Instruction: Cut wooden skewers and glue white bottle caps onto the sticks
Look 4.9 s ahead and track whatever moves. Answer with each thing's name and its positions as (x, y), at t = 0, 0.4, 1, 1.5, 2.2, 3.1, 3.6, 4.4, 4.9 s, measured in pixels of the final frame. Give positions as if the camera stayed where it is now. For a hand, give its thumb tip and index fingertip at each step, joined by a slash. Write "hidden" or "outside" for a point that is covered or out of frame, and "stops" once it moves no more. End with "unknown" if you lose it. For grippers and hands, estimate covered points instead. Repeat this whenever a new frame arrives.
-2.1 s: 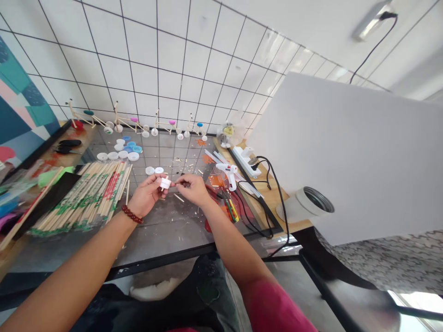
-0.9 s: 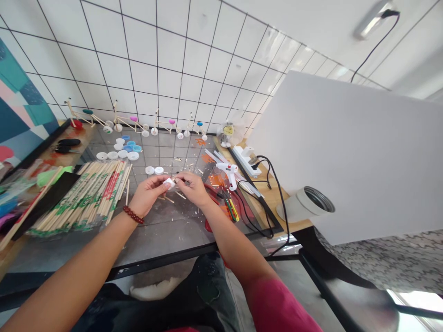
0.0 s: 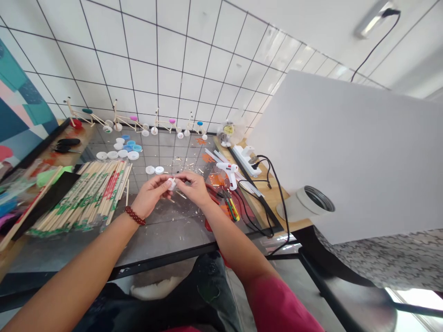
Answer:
white bottle cap wheel: (172, 184) (171, 182) (169, 179) (166, 176) (170, 181) stops
left hand: (173, 181)/(174, 179) (174, 183)/(173, 180) (173, 182)/(172, 175) (168, 177)/(167, 172) (174, 186)/(172, 176) (169, 181)/(168, 175) (168, 180)/(168, 176) (173, 186)/(168, 174) (173, 184)/(170, 174)
right hand: (176, 180)/(173, 181) (177, 180)/(174, 182) (176, 181)/(174, 181) (176, 179)/(176, 183) (173, 186)/(168, 178) (171, 188)/(167, 175) (173, 182)/(168, 177) (178, 180)/(172, 178) (175, 182)/(171, 181)

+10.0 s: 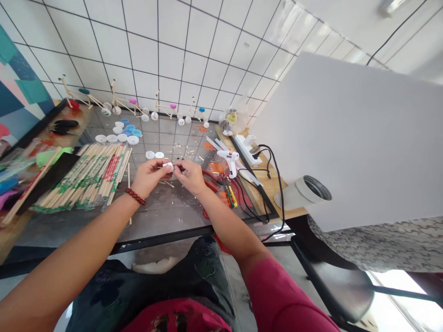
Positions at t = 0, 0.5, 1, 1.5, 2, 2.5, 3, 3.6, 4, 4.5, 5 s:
left hand: (172, 167)/(169, 163) (167, 163)/(168, 161) (174, 170)/(172, 162) (172, 166)/(171, 164) (168, 162)/(170, 161) (172, 169)/(171, 160) (174, 172)/(175, 163) (173, 173)/(170, 161) (173, 173)/(172, 162) (173, 171)/(173, 163) (175, 176)/(169, 162)
right hand: (175, 167)/(171, 167) (172, 166)/(170, 165) (176, 168)/(171, 168) (173, 170)/(170, 170) (176, 166)/(172, 163) (172, 171)/(171, 158) (174, 171)/(166, 164) (172, 173)/(167, 162) (171, 172)/(166, 163) (172, 172)/(166, 162) (172, 169)/(170, 170)

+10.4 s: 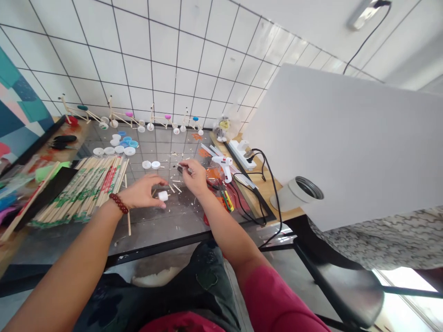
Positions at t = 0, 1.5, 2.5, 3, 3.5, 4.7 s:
white bottle cap wheel: (163, 196) (149, 167) (168, 177) (171, 178) (171, 180) (146, 163)
short wooden stick: hidden (155, 167) (173, 175) hidden hidden (152, 162)
white hot glue gun: (224, 164) (195, 160) (192, 163) (189, 165) (187, 168) (183, 166)
left hand: (166, 205)/(168, 187) (150, 167)/(148, 160) (172, 181)/(169, 174) (174, 184)/(176, 175) (175, 186)/(175, 177) (143, 164)/(145, 162)
right hand: (186, 168)/(178, 165) (194, 166)/(194, 162) (178, 178)/(183, 167) (173, 182)/(179, 176) (173, 183)/(177, 178) (182, 173)/(178, 174)

